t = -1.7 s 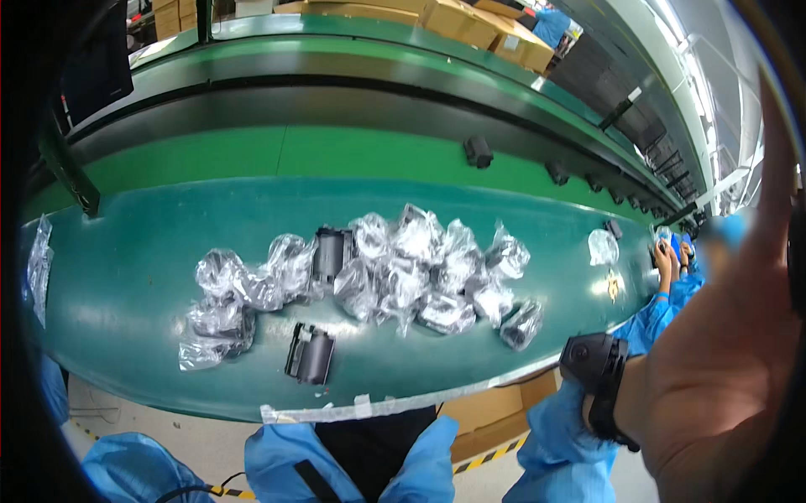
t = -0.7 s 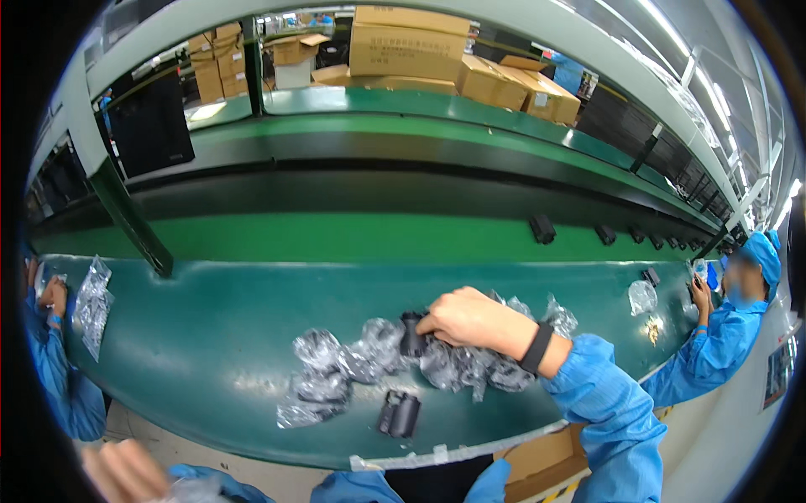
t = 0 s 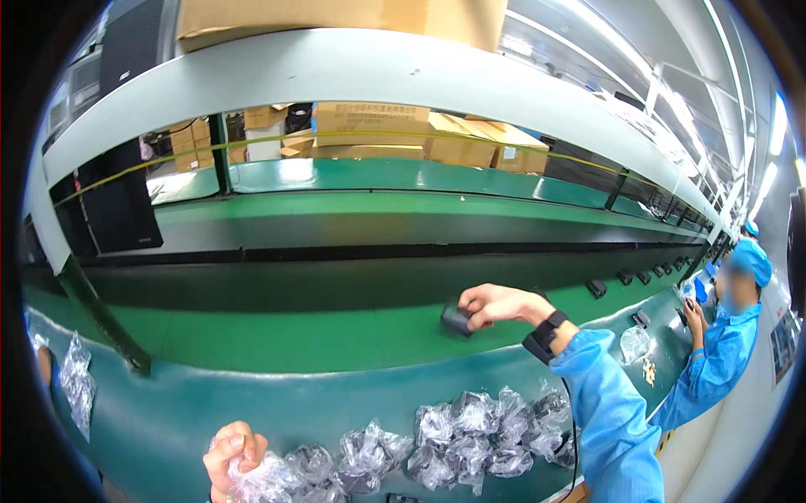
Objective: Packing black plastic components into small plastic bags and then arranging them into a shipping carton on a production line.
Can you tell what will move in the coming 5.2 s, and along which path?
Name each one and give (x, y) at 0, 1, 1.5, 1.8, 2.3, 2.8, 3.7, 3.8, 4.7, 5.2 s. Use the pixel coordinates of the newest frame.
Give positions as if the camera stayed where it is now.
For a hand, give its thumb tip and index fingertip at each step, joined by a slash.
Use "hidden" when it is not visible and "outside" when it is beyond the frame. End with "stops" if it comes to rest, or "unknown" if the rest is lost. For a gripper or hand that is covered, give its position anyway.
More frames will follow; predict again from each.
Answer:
black plastic component: (456, 318) (452, 325) (544, 312) stops
bunch of empty clear plastic bags: (262, 480) (251, 463) (273, 420) (325, 409) (334, 406) (320, 410) (356, 431) (357, 434) (316, 399) (345, 405)
black plastic component: (371, 450) (371, 450) (373, 458) (385, 431) (384, 415) (362, 441) (388, 442) (391, 441) (380, 438) (367, 445)
black plastic component: (475, 412) (475, 412) (475, 412) (475, 412) (475, 412) (468, 413) (422, 366) (417, 369) (422, 406) (399, 422)
left hand: (228, 434)/(239, 456) (229, 420)/(226, 439) (323, 429)/(294, 420) (353, 442)/(356, 391) (361, 427)/(349, 419) (351, 419)/(342, 413) (368, 426)/(371, 409) (367, 433)/(372, 414) (354, 410)/(345, 406) (379, 403)/(365, 390)
right hand: (473, 323)/(460, 317) (451, 341)/(432, 311) (381, 418)/(382, 415) (380, 381)/(380, 383) (415, 396)/(406, 395) (476, 411)/(457, 398) (429, 363)/(429, 347) (427, 371)/(422, 355) (429, 391)/(431, 384) (405, 390)/(410, 386)

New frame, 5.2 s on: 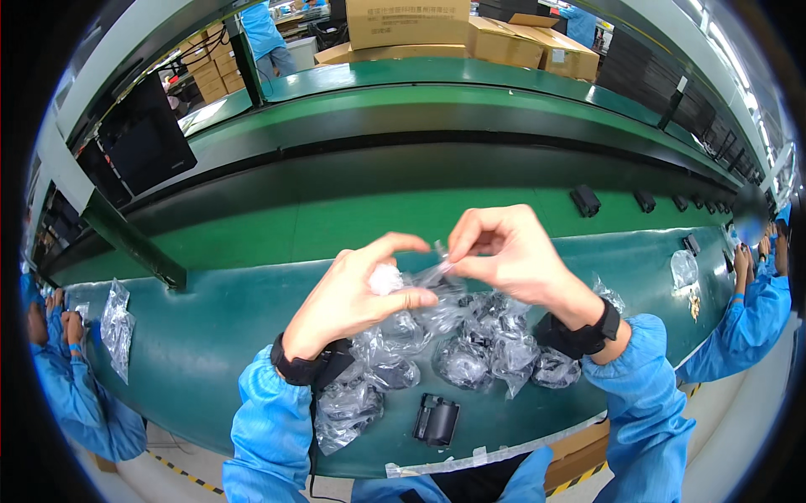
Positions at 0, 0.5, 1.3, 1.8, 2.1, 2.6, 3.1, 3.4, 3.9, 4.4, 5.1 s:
bunch of empty clear plastic bags: (384, 283) (348, 249) (221, 294) (219, 299) (220, 297) (208, 303) (171, 312) (263, 313) (395, 334) (396, 302) (411, 319)
black plastic component: (405, 333) (406, 325) (406, 325) (392, 322) (404, 308) (456, 256) (515, 195) stops
black plastic component: (443, 306) (426, 273) (503, 200) (533, 199) stops
black plastic component: (480, 315) (480, 315) (480, 315) (480, 315) (480, 315) (480, 315) (480, 315) (482, 335) (465, 302) (443, 268) (450, 248)
left hand: (422, 279)/(407, 266) (324, 216)/(325, 219) (153, 217)/(166, 209) (145, 225)/(163, 194) (171, 212)/(180, 184) (160, 221)/(166, 220) (108, 283)/(129, 233) (220, 235)/(216, 248) (438, 321)/(440, 271) (410, 271)/(411, 251) (411, 316)/(407, 301)
right hand: (451, 264)/(457, 259) (465, 233)/(462, 229) (517, 203)/(513, 204) (420, 320)/(424, 296) (429, 309)/(429, 298) (439, 195)/(448, 191) (475, 249)/(481, 233) (486, 319)/(488, 313) (459, 288)/(447, 283) (434, 287)/(426, 286) (455, 281)/(444, 295)

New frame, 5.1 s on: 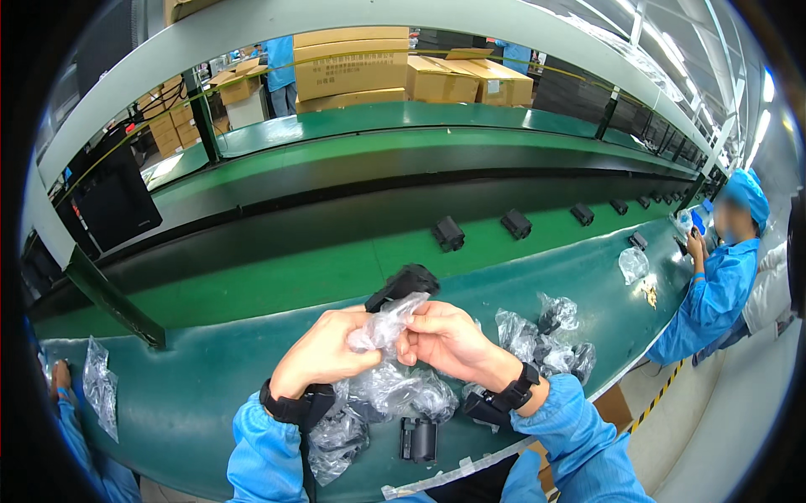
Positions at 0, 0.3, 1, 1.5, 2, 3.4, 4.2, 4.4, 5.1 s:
bunch of empty clear plastic bags: (378, 352) (371, 359) (201, 315) (197, 317) (239, 322) (354, 336) (313, 372) (298, 368) (339, 375)
black plastic component: (403, 285) (411, 301) (365, 287) (389, 244) (427, 236) stops
black plastic component: (432, 399) (432, 399) (432, 399) (432, 399) (428, 381) (465, 351) (460, 319) (456, 319) (447, 361)
left hand: (377, 349)/(371, 337) (361, 337)/(344, 333) (158, 293)/(154, 282) (143, 297)/(141, 288) (217, 281)/(202, 291) (356, 311)/(348, 293) (337, 343)/(335, 324) (324, 340)/(319, 321) (369, 355)/(366, 348)
right hand: (410, 313)/(402, 326) (398, 338)/(387, 343) (373, 315)/(379, 302) (383, 240)/(398, 241) (432, 391)/(445, 384) (484, 324)/(491, 325) (529, 285)/(529, 281) (459, 339)/(451, 325) (458, 360)/(455, 347)

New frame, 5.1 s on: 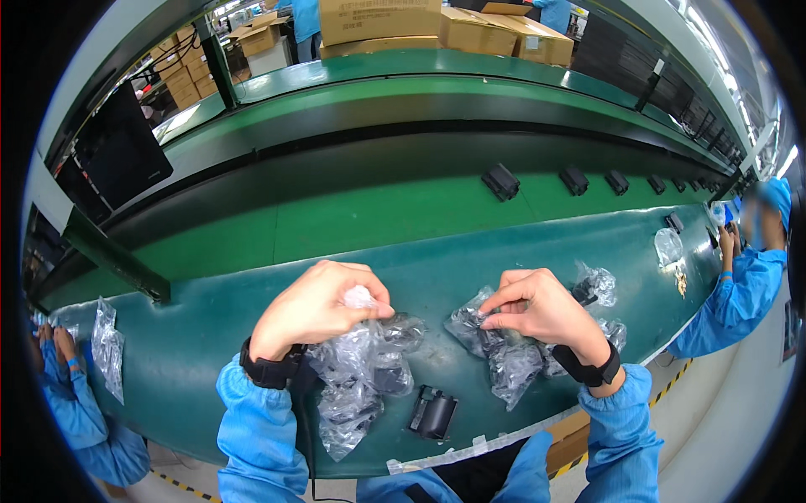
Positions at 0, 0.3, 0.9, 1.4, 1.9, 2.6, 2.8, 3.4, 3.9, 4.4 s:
bunch of empty clear plastic bags: (353, 337) (391, 340) (393, 344) (398, 334) (388, 323) (320, 310) (258, 292) (183, 333) stops
black plastic component: (474, 327) (461, 339) (463, 334) (479, 334) (495, 307) (465, 185) (455, 189) (460, 173) stops
black plastic component: (392, 373) (392, 373) (392, 373) (401, 389) (393, 392) (337, 343) (345, 329) (357, 325) (357, 183) (403, 189)
left hand: (389, 316)/(385, 308) (414, 331)/(408, 320) (422, 335)/(403, 307) (383, 312)/(398, 303) (395, 265)/(382, 271) (318, 260)/(281, 254) (208, 256)/(185, 252) (100, 254)/(106, 273) (115, 262)/(111, 277) (122, 269)/(119, 269)
right hand: (487, 328)/(484, 313) (489, 332)/(488, 326) (509, 283)/(510, 280) (544, 314)/(554, 309) (518, 294)/(518, 298) (471, 199)/(472, 195) (462, 202)/(462, 196) (374, 313)/(381, 311) (364, 185)/(352, 167) (403, 177)/(381, 156)

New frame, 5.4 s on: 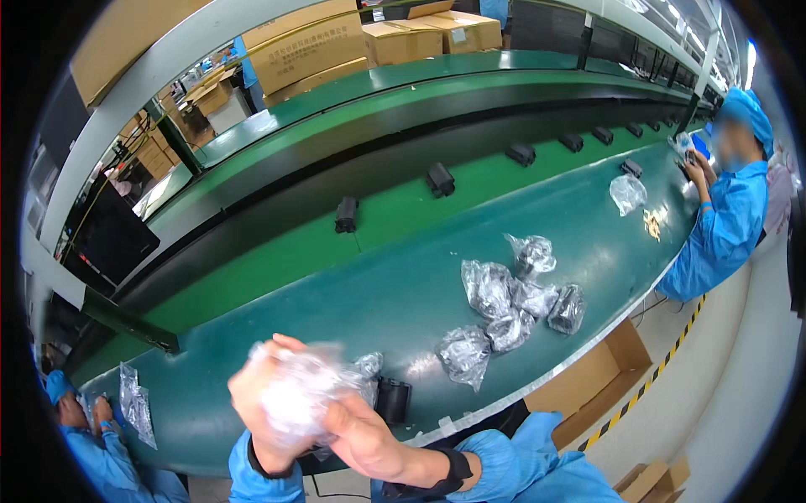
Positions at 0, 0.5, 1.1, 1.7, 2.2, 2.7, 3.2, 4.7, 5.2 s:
bunch of empty clear plastic bags: (302, 390) (392, 469) (403, 477) (366, 465) (404, 376) (366, 321) (401, 360) (376, 294) (463, 346)
black plastic component: (463, 355) (463, 355) (463, 355) (461, 361) (450, 339) (420, 347) (428, 341) (427, 349) hidden
black plastic component: (508, 329) (508, 329) (508, 329) (508, 329) (508, 329) (508, 329) (508, 329) (511, 325) (484, 341)
left hand: (326, 400)/(302, 360) (382, 452)/(379, 417) (377, 458)/(383, 461) (395, 449)/(383, 457) (448, 380)/(421, 342) (389, 314)/(373, 325) (415, 362)/(435, 323) (391, 305)/(385, 300) (468, 349)/(476, 332)
right hand: (315, 396)/(289, 344) (407, 455)/(372, 436) (447, 484)/(421, 461) (477, 322)/(472, 330) (459, 294)/(450, 302) (429, 333)/(417, 313) (427, 366)/(425, 320) (516, 323)/(512, 313) (496, 318)/(476, 315)

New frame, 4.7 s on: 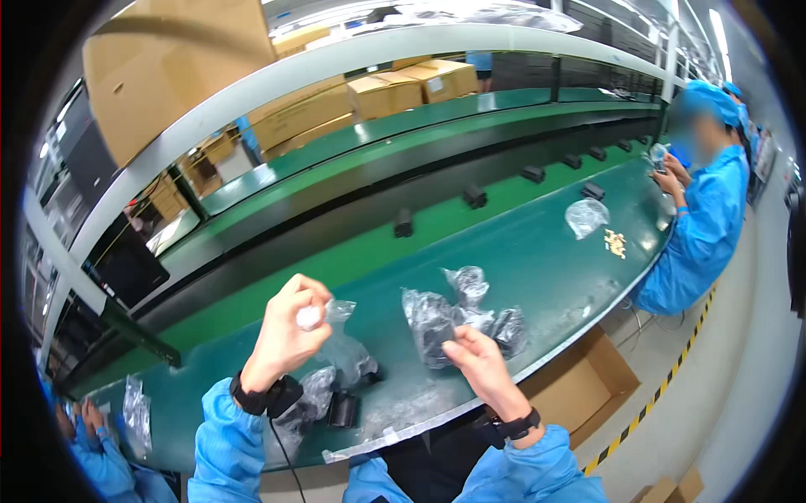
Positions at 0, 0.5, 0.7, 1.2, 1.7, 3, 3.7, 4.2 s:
bunch of empty clear plastic bags: (309, 317) (382, 362) (347, 327) (308, 297) (309, 295) (364, 303) (377, 312) (407, 361)
black plastic component: (440, 348) (407, 360) (391, 353) (356, 352) (326, 344) hidden hidden hidden
black plastic component: (467, 284) (467, 284) (467, 284) (460, 282) (402, 294) (414, 317) hidden hidden
black component in clear bag: (427, 314) (427, 314) (427, 314) (427, 314) (427, 314) hidden (467, 315) (427, 324)
left hand: (321, 326)/(314, 321) (388, 365)/(392, 350) (355, 325)/(359, 316) (332, 293)/(318, 288) (322, 298)/(314, 293) (377, 303)/(370, 290) (364, 296)/(356, 285) (417, 347)/(426, 327)
right hand: (446, 347)/(443, 339) (425, 343)/(409, 341) (433, 340)/(421, 342) (460, 286)/(461, 270) (410, 292)/(401, 276) (409, 283)/(410, 287) (471, 308)/(475, 310) (446, 307)/(435, 314)

